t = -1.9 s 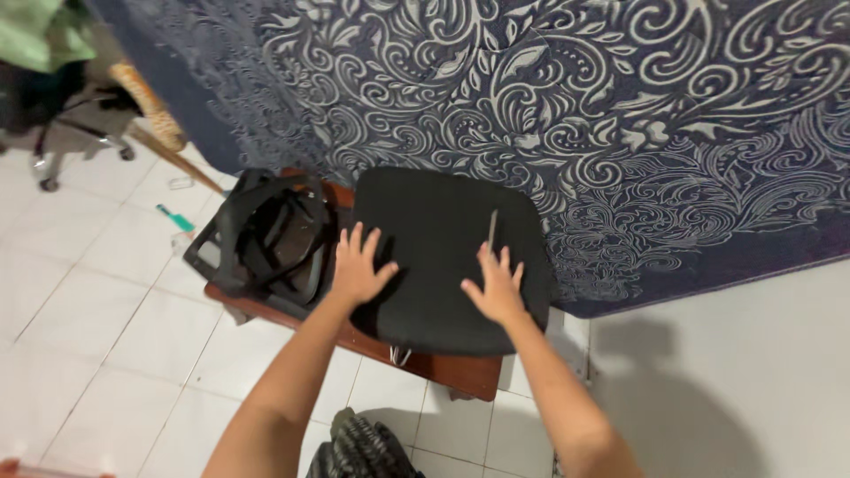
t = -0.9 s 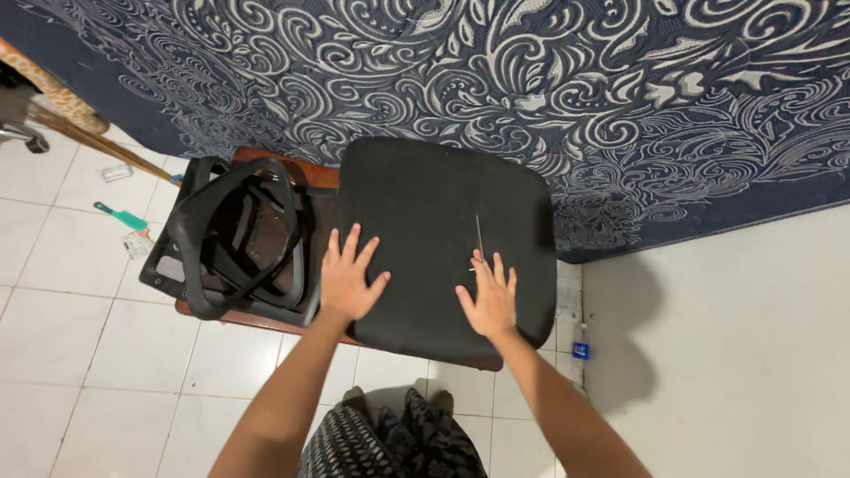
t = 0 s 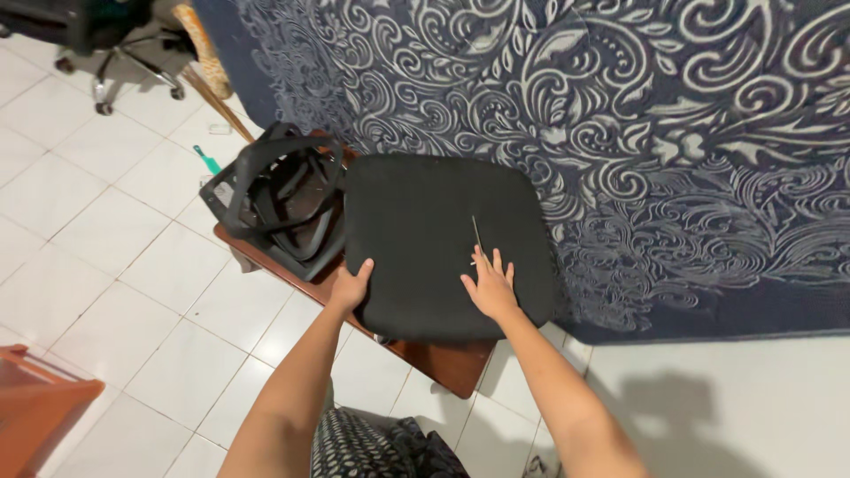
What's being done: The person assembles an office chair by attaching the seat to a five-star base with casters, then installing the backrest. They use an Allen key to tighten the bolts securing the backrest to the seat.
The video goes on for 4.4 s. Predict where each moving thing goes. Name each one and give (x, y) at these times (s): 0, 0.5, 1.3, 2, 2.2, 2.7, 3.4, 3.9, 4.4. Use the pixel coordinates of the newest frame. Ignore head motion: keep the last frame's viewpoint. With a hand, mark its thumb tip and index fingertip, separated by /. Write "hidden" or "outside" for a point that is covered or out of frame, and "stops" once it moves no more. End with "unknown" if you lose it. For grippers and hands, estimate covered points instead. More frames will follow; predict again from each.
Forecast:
black chair seat with chrome wheeled base: (449, 248) (448, 242) (468, 267) (462, 263) (463, 260) (481, 261) (496, 228) (469, 221) (466, 231)
metal Allen key: (477, 236) (475, 239) (386, 252) (418, 252) (432, 246) hidden hidden hidden hidden
left hand: (370, 261)/(349, 267) (361, 276)/(355, 271) (374, 253)/(382, 260) (397, 262)/(399, 258) (406, 255)/(405, 256) (381, 334)/(370, 289) (418, 336)/(410, 324) (436, 318)/(419, 318) (446, 290)/(439, 296)
right hand: (463, 279)/(476, 251) (469, 282)/(475, 254) (331, 320)/(376, 267) (391, 319)/(407, 277) (405, 315)/(423, 269) (461, 309)/(476, 253) (537, 262)/(544, 216) (527, 225)/(525, 189) (538, 230)/(543, 197)

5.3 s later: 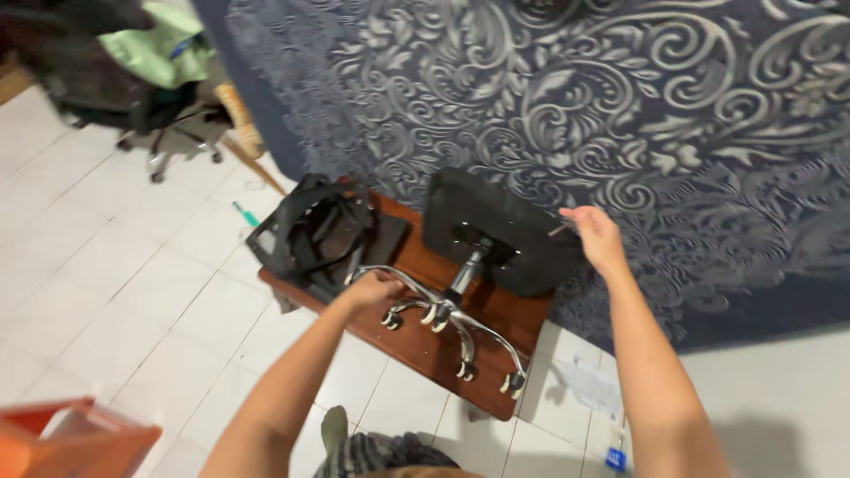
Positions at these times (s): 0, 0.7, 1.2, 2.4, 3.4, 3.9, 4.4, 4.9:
black loop armrest: (323, 228) (323, 228) (323, 228) (320, 204) (242, 143) (288, 144) (382, 189) (485, 222)
metal Allen key: (560, 228) (389, 214) (366, 233) (358, 210) (350, 196) (344, 187) (482, 228) (606, 334)
left hand: (398, 286)/(396, 290) (252, 258)/(254, 264) (267, 268)/(268, 274) (288, 237)/(289, 241) (169, 183)/(169, 164) (219, 201)/(216, 204) (313, 247)/(316, 247) (404, 253)/(400, 253)
right hand: (577, 214)/(571, 215) (409, 208)/(404, 202) (374, 226)/(372, 226) (378, 193)/(370, 197) (307, 167)/(310, 158) (328, 190)/(343, 177) (469, 232)/(470, 215) (608, 268)/(594, 264)

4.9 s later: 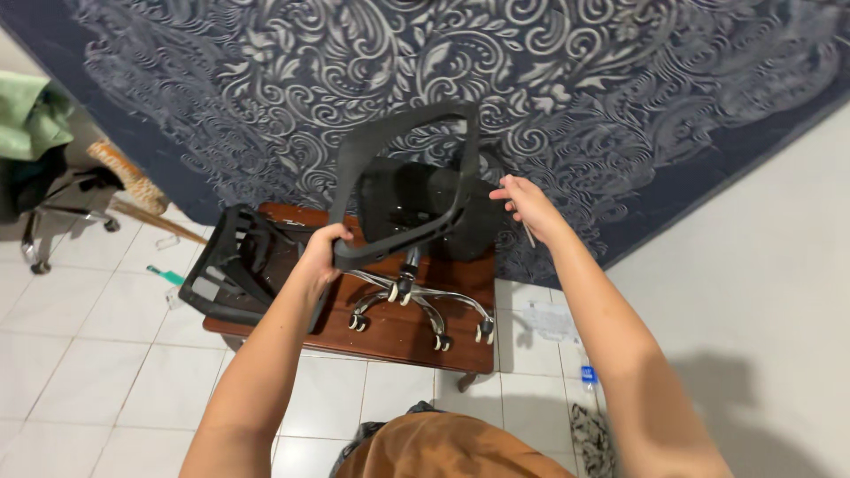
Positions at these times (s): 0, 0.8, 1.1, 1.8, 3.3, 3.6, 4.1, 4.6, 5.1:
black loop armrest: (405, 183) (463, 213) (479, 201) (485, 195) (560, 192) (553, 182) (444, 150) (319, 186) (272, 222)
metal Allen key: (527, 232) (534, 281) (543, 259) (547, 256) hidden hidden hidden hidden hidden
left hand: (348, 233)/(345, 234) (407, 206)/(411, 210) (424, 193)/(427, 199) (443, 187)/(436, 193) (483, 227)/(472, 194) (480, 246)/(471, 218) (406, 241)/(390, 225) (307, 243)/(285, 232) (259, 257)/(239, 255)
right hand: (508, 181)/(500, 183) (523, 229)/(527, 234) (538, 212)/(536, 219) (538, 213)/(537, 217) (595, 217)/(606, 210) (592, 199)/(601, 180) (484, 160)/(490, 138) (340, 189)/(343, 168) (297, 210)/(303, 197)

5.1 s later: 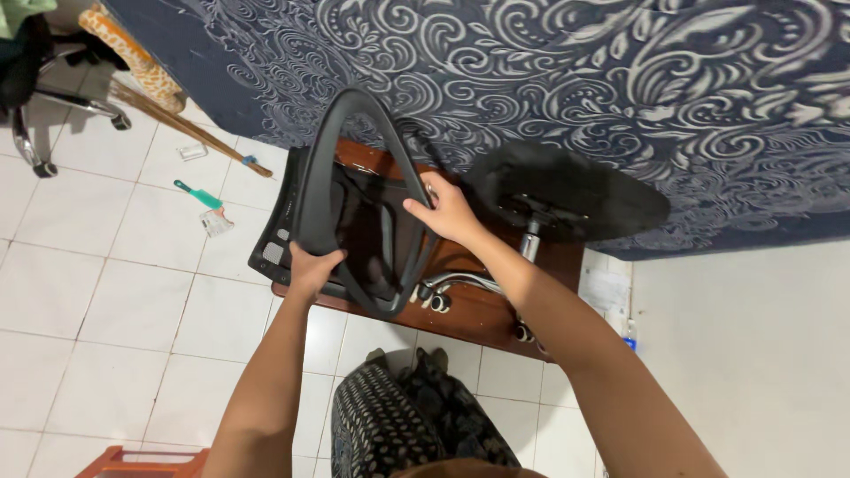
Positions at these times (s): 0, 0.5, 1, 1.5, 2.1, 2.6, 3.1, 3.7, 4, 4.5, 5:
black loop armrest: (361, 206) (355, 222) (358, 234) (361, 226) stops
metal Allen key: hidden (491, 195) (534, 167) (576, 140) (665, 179) (749, 216) (730, 237) (546, 147) (594, 160) hidden hidden
left hand: (344, 250)/(312, 237) (351, 254)/(304, 266) (352, 263)/(311, 276) (458, 288)/(434, 282) (451, 298)/(430, 296) (467, 301)/(446, 297) (470, 296)/(449, 297) (457, 298)/(435, 294) (455, 301)/(435, 300) (456, 301)/(438, 299) (460, 298)/(440, 296)
right hand: (407, 205)/(413, 184) (459, 218)/(465, 199) (533, 208)/(541, 187) (513, 177)/(519, 139) (563, 193)/(575, 166) (665, 225)/(685, 203) (651, 237)/(675, 196) (483, 184)/(491, 156) (526, 187)/(534, 161) (636, 218)/(655, 198) (637, 214)/(665, 190)

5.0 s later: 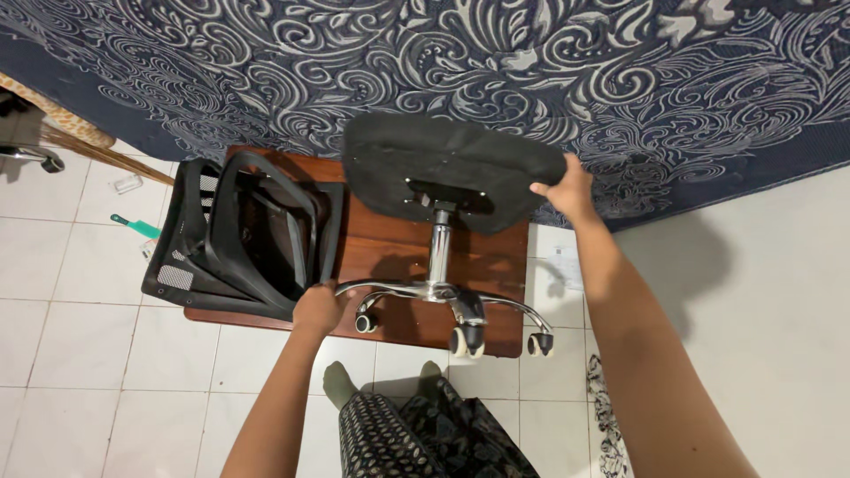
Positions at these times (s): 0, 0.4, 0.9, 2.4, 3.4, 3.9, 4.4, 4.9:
black chair seat with chrome wheeled base: (449, 194) (443, 193) (431, 198) (416, 186) stops
black loop armrest: (263, 232) (263, 232) (263, 223) (191, 150) (191, 140) (239, 194) (249, 234) (296, 171)
metal Allen key: hidden hidden hidden hidden hidden hidden (360, 341) (403, 263)
left hand: (353, 292)/(336, 292) (343, 291)/(327, 267) (278, 288)/(258, 269) (138, 207)/(147, 204) (66, 255)/(96, 235) (57, 333)/(113, 287) (105, 234)/(135, 221) (157, 133)/(184, 122)
right hand: (533, 188)/(558, 158) (524, 195)/(547, 151) (467, 166)/(484, 126) (378, 272)/(378, 250) (386, 277)/(391, 239) (343, 291)/(297, 249) (198, 292)/(250, 184) (332, 176)/(342, 176)

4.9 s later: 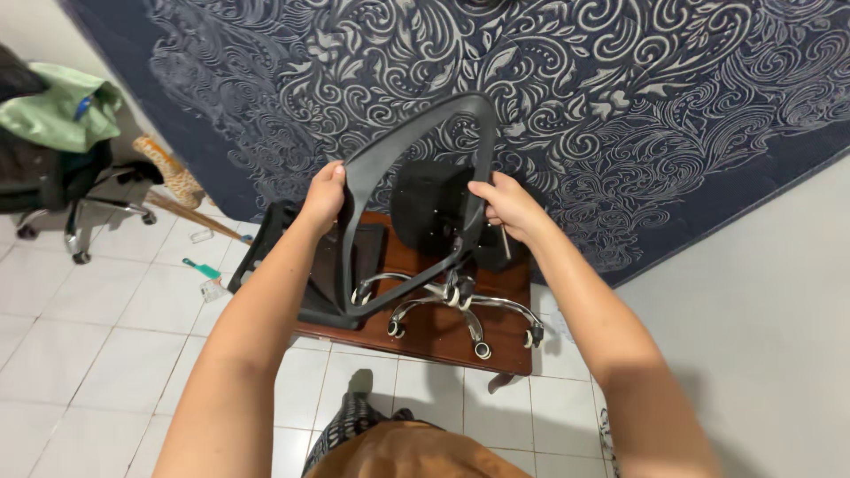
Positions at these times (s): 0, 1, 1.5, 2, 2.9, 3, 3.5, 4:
black chair seat with chrome wheeled base: (458, 228) (458, 228) (458, 228) (458, 228) (477, 232) (478, 229) (480, 227) (479, 243)
black loop armrest: (412, 202) (455, 194) (472, 200) (473, 200) (470, 189) (470, 187) (467, 191) (455, 218)
metal Allen key: (505, 242) (497, 241) (511, 241) (528, 239) (520, 192) (518, 193) (522, 190) hidden
left hand: (341, 168)/(352, 165) (399, 189)/(404, 186) (400, 213)/(405, 209) (408, 229)/(400, 213) (427, 240)/(415, 203) (450, 242)/(439, 194) (447, 248)/(450, 194) (448, 251)/(447, 207)
right hand: (471, 184)/(471, 188) (510, 201)/(509, 208) (520, 199)/(524, 207) (515, 192)/(515, 212) (487, 205)/(496, 190) (485, 209)/(493, 192) (487, 214)/(499, 186) (483, 213)/(497, 199)

